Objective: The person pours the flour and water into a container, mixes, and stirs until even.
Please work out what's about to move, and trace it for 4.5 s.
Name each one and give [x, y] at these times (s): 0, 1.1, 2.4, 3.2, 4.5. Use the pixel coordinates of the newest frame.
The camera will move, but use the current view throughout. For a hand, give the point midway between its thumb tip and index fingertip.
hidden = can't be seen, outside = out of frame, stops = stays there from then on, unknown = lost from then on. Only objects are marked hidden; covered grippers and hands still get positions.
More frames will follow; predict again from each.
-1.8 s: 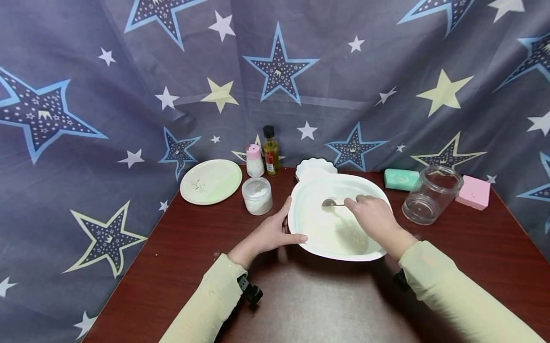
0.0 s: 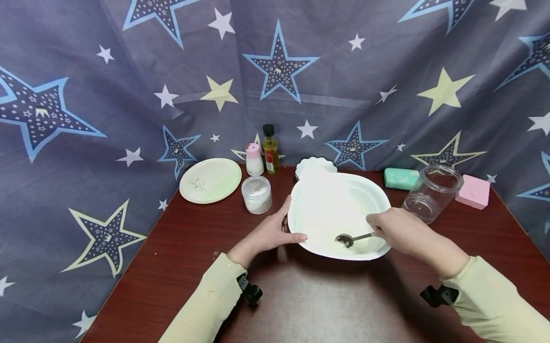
metal spoon: [355, 238] [333, 214] [340, 234] [331, 217] [367, 234]
right hand: [370, 233] [344, 215] [352, 232] [342, 219] [377, 229]

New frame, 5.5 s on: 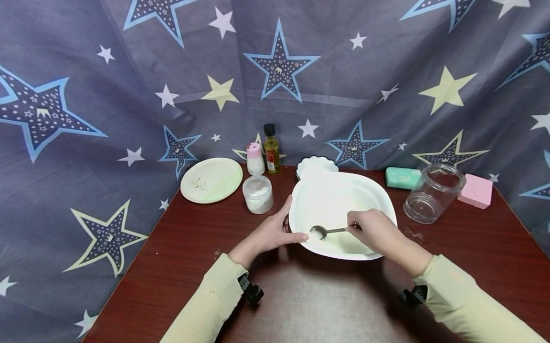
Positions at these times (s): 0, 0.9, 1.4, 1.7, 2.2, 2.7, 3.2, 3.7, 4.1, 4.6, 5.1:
metal spoon: [330, 231] [334, 211] [359, 206] [367, 208] [363, 207] [370, 220] [365, 239] [338, 239] [332, 225] [331, 212] [339, 206]
right hand: [345, 229] [344, 213] [365, 209] [372, 209] [371, 209] [376, 220] [375, 233] [355, 234] [344, 224] [341, 213] [349, 208]

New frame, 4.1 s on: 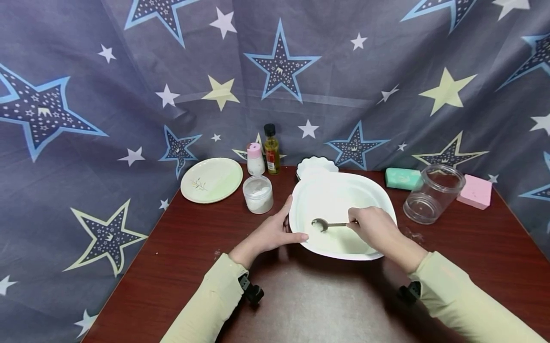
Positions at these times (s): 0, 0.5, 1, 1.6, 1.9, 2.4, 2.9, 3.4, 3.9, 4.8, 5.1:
metal spoon: [332, 225] [331, 212] [340, 206] [365, 213] [369, 221] [350, 238] [330, 225] [338, 212] [357, 211] [365, 236] [349, 234]
right hand: [344, 224] [341, 213] [349, 208] [373, 212] [379, 219] [366, 235] [343, 226] [351, 215] [366, 214] [376, 232] [361, 230]

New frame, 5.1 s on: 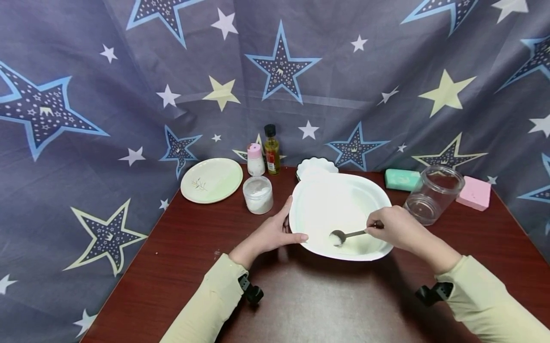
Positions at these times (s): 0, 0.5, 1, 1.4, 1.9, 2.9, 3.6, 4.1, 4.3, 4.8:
metal spoon: [349, 234] [338, 229] [326, 219] [339, 212] [360, 216] [347, 238] [329, 224] [348, 215] [356, 217] [362, 231]
right hand: [361, 231] [346, 221] [336, 216] [350, 209] [370, 211] [358, 229] [342, 220] [358, 212] [365, 215] [371, 226]

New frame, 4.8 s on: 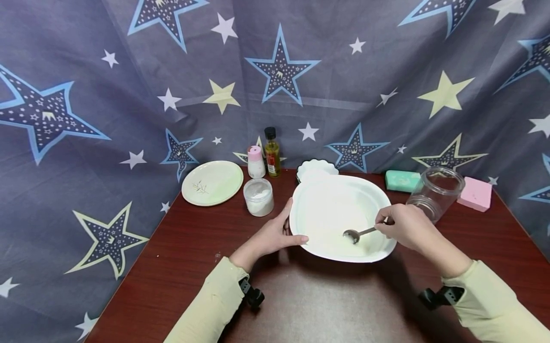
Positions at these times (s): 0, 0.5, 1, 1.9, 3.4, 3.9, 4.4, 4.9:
metal spoon: [362, 232] [344, 240] [326, 231] [345, 211] [366, 240] [338, 236] [325, 221] [340, 211]
right hand: [371, 227] [356, 232] [340, 230] [355, 214] [377, 236] [349, 230] [334, 218] [349, 213]

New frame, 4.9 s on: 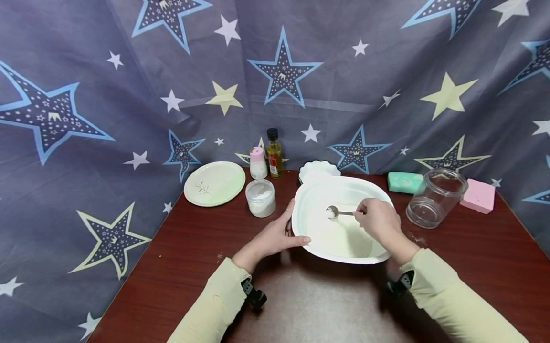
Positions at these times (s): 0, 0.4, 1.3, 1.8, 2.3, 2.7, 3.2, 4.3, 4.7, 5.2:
metal spoon: [342, 212] [358, 213] [376, 232] [358, 242] [336, 238] [331, 224] [354, 212] [377, 235] [368, 243] [345, 244]
right hand: [351, 214] [366, 213] [384, 228] [368, 234] [348, 231] [344, 223] [362, 214] [385, 232] [378, 237] [356, 238]

